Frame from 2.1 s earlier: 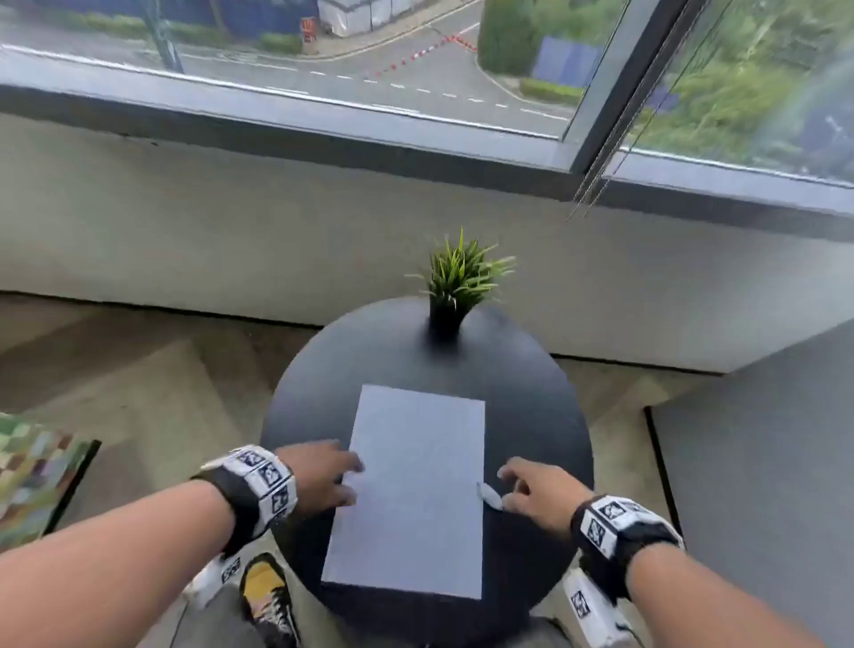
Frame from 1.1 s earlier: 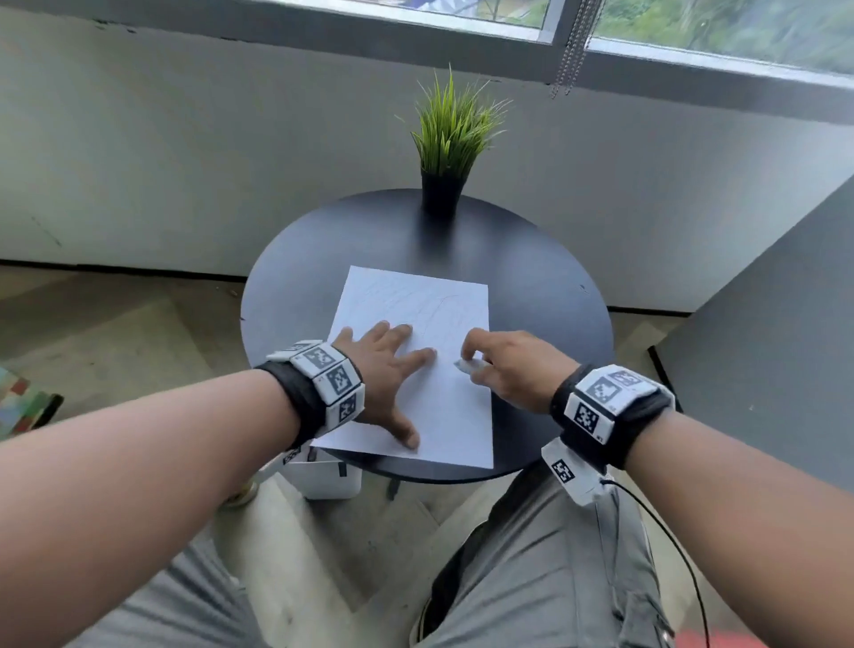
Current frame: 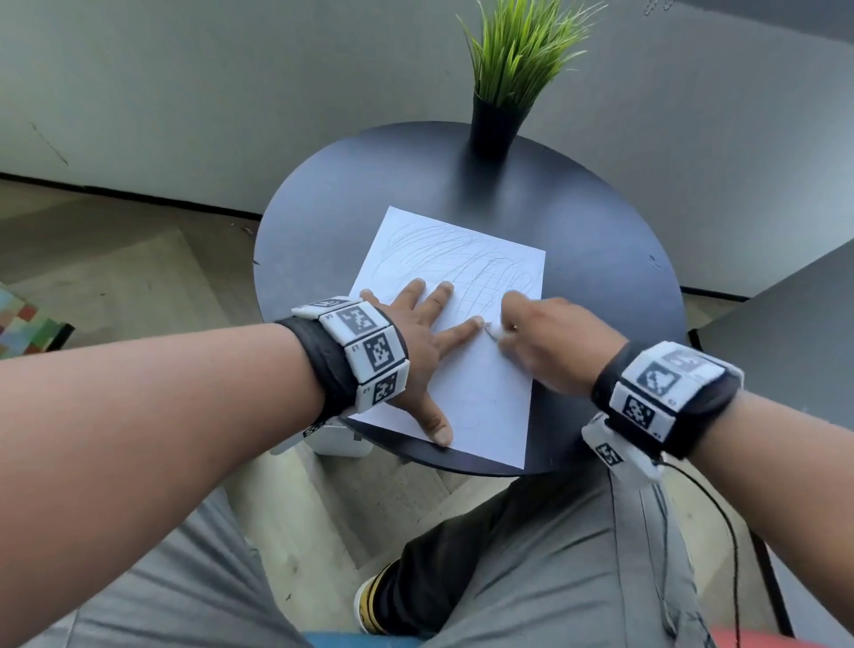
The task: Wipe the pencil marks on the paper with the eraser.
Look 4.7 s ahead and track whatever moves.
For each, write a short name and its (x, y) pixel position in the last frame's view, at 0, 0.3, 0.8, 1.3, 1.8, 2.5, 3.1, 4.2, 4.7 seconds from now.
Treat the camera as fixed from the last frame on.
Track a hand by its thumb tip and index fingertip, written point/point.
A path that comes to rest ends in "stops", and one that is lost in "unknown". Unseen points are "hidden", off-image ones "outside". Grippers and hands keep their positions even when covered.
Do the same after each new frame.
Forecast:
small white eraser: (495, 331) (501, 344) (482, 384) (466, 428) (470, 428) (494, 400) (509, 393) (507, 350) (463, 379)
left hand: (449, 442)/(479, 311) (452, 441)/(486, 314) (455, 442)/(491, 313) (454, 442)/(492, 312) (453, 446)/(492, 314) (484, 442)/(489, 318) (471, 452)/(491, 321) stops
right hand: (498, 334)/(516, 327) (501, 344)/(526, 341) (484, 384)/(505, 379) (478, 431)/(494, 427) (484, 435)/(495, 433) (499, 406)/(514, 405) (515, 401)/(531, 403) (515, 359)/(523, 350) (490, 405)/(466, 375)

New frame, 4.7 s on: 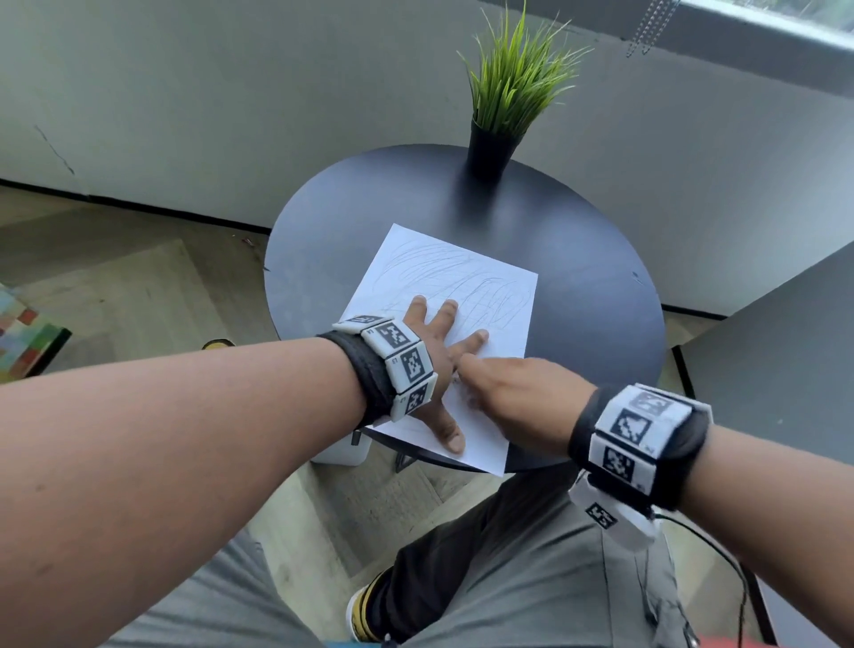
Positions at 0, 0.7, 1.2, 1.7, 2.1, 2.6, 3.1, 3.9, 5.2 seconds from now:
small white eraser: (460, 379) (509, 361) (516, 349) (487, 360) (488, 346) (470, 382) (469, 414) (526, 377) (532, 389)
left hand: (462, 448)/(487, 325) (462, 447)/(487, 323) (470, 448)/(483, 330) (453, 446)/(464, 326) (457, 448)/(466, 327) (459, 447)/(469, 327) (460, 449)/(473, 331) (485, 438)/(487, 330) (460, 466)/(515, 357)
right hand: (485, 404)/(463, 376) (516, 364)/(533, 365) (521, 350)/(538, 349) (493, 360)/(500, 355) (497, 355)/(500, 348) (484, 393)/(482, 387) (488, 421)/(490, 415) (529, 383)/(540, 381) (531, 385)/(544, 388)

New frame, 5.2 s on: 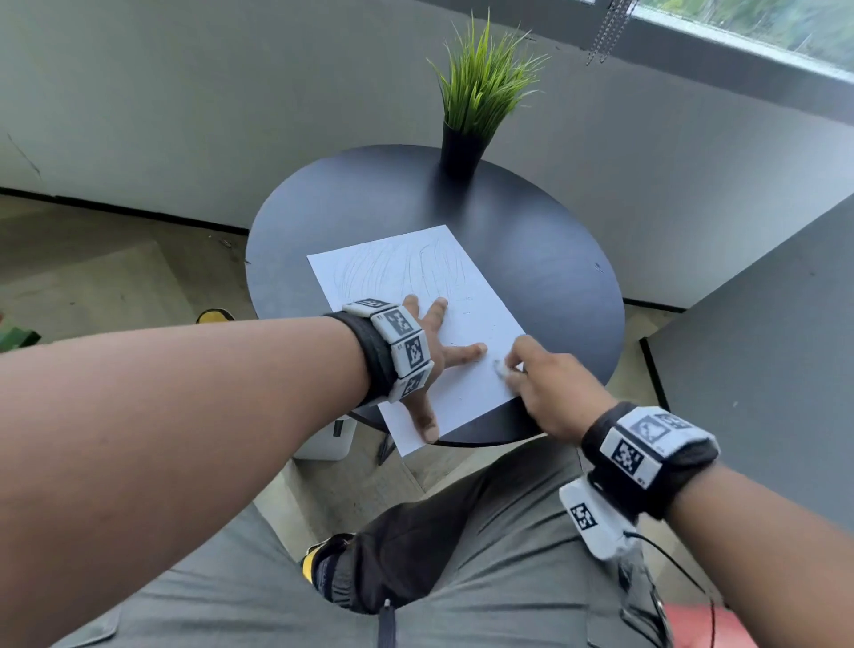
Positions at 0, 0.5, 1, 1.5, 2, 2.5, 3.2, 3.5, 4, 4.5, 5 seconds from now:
white paper sheet with pencil marks: (424, 329) (427, 328) (428, 327) (418, 322) (434, 327) (438, 326) (455, 320) (462, 322) (479, 358) stops
small white eraser: (503, 369) (470, 414) (518, 370) (481, 381) (442, 386) (445, 366) (460, 335) (431, 335) (397, 357) (411, 346) (419, 346)
left hand: (437, 441)/(487, 341) (439, 444)/(497, 340) (443, 448)/(499, 342) (425, 430)/(432, 330) (422, 436)/(437, 329) (425, 434)/(435, 324) (423, 416)/(415, 319) (421, 413)/(408, 313) (410, 424)/(402, 312) (411, 427)/(408, 314) (412, 428)/(411, 317)
right hand: (501, 365)/(513, 368) (483, 426)/(492, 419) (516, 364)/(533, 371) (489, 383)/(496, 382) (437, 384)/(451, 377) (439, 368)/(457, 361) (451, 328)/(460, 326) (422, 328)/(431, 324) (401, 357)/(410, 349) (407, 347)/(415, 343) (413, 344)/(421, 339)

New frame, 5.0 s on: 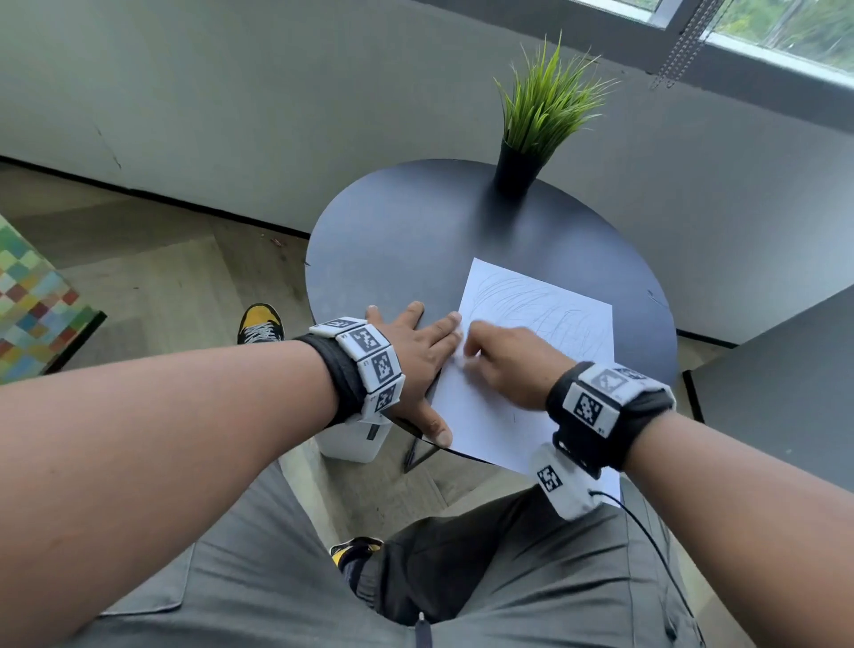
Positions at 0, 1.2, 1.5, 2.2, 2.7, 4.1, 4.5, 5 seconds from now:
white paper sheet with pencil marks: (528, 374) (533, 352) (526, 361) (521, 369) (509, 361) stops
small white eraser: (466, 361) (484, 363) (474, 364) (468, 379) (498, 353) (487, 371) (448, 427) (517, 365)
left hand: (454, 442)/(459, 330) (470, 414)/(466, 299) (469, 402)/(465, 281) (457, 441)/(457, 324) (455, 446)/(458, 329) (453, 451)/(463, 330) stops
right hand: (461, 358)/(468, 354) (480, 359)/(495, 361) (468, 360)/(483, 360) (474, 374)/(481, 369) (493, 349)/(506, 351) (485, 373)/(500, 371) (452, 430)/(470, 422) (517, 363)/(536, 364)

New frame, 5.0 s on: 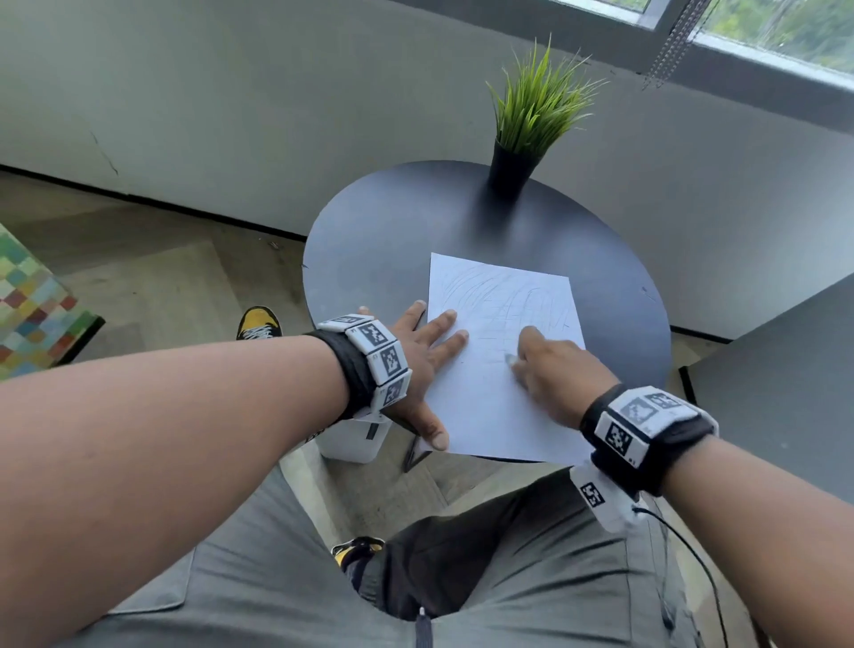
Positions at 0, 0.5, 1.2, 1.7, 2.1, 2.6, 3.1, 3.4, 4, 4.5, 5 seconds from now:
white paper sheet with pencil marks: (507, 357) (505, 362) (511, 407) stops
small white eraser: (512, 361) (539, 364) (480, 358) (437, 377) (473, 329) (438, 386) (478, 351) (458, 375) (475, 359) (476, 378) (460, 386)
left hand: (452, 446)/(464, 331) (460, 416)/(454, 325) (457, 416)/(451, 328) (448, 426)/(453, 317) (448, 425)/(454, 318) (449, 430)/(454, 317) (451, 430)/(467, 326) (450, 436)/(465, 325) (449, 440)/(466, 324) (448, 439)/(475, 327) (448, 444)/(480, 331)
right hand: (513, 360)/(531, 360) (538, 361)/(557, 369) (481, 353)/(500, 356) (444, 372)/(451, 364) (473, 326)/(483, 328) (440, 384)/(453, 381) (477, 349)/(492, 351) (457, 373)/(462, 359) (475, 360)/(490, 355) (477, 376)/(491, 371) (462, 387)/(475, 380)

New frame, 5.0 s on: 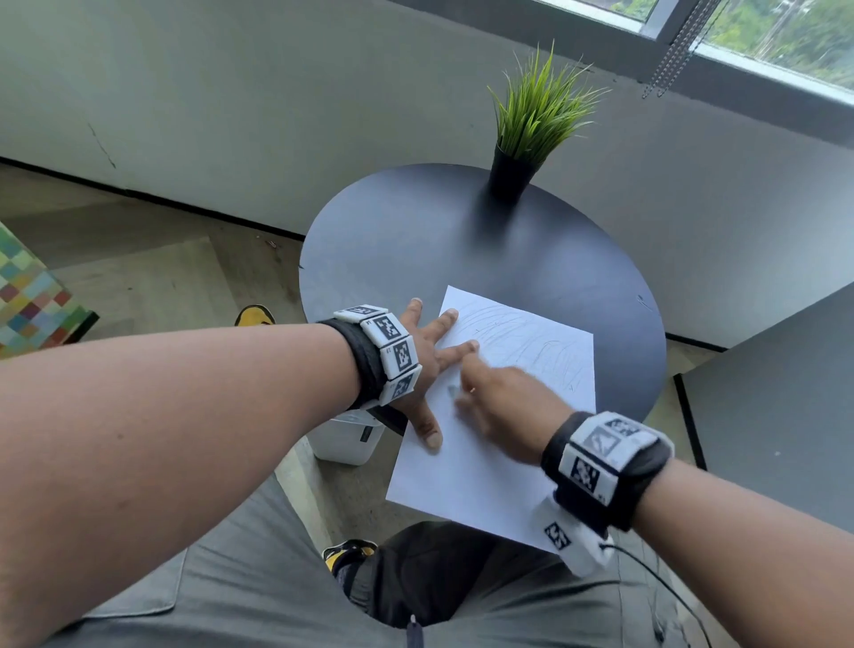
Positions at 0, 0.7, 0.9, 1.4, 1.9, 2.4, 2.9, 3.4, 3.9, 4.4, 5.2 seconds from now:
small white eraser: (455, 391) (452, 427) (491, 374) (473, 397) (511, 368) (515, 376) (485, 429) (508, 400) (489, 399) (479, 420) (525, 386)
left hand: (442, 450)/(476, 337) (443, 449)/(484, 341) (442, 451)/(483, 342) (442, 450)/(483, 342) (457, 447)/(483, 341) (473, 451)/(486, 339) (460, 450)/(487, 341) (462, 458)/(497, 344) (462, 458)/(499, 344) (475, 448)/(497, 344) (471, 463)/(503, 343)
right hand: (457, 392)/(471, 385) (456, 427)/(472, 421) (490, 375)/(506, 374) (474, 396)/(491, 396) (512, 364)/(524, 368) (517, 377)/(530, 375) (491, 429)/(497, 422) (510, 405)/(526, 402) (490, 399)/(498, 391) (485, 419)/(493, 411) (525, 388)/(543, 388)

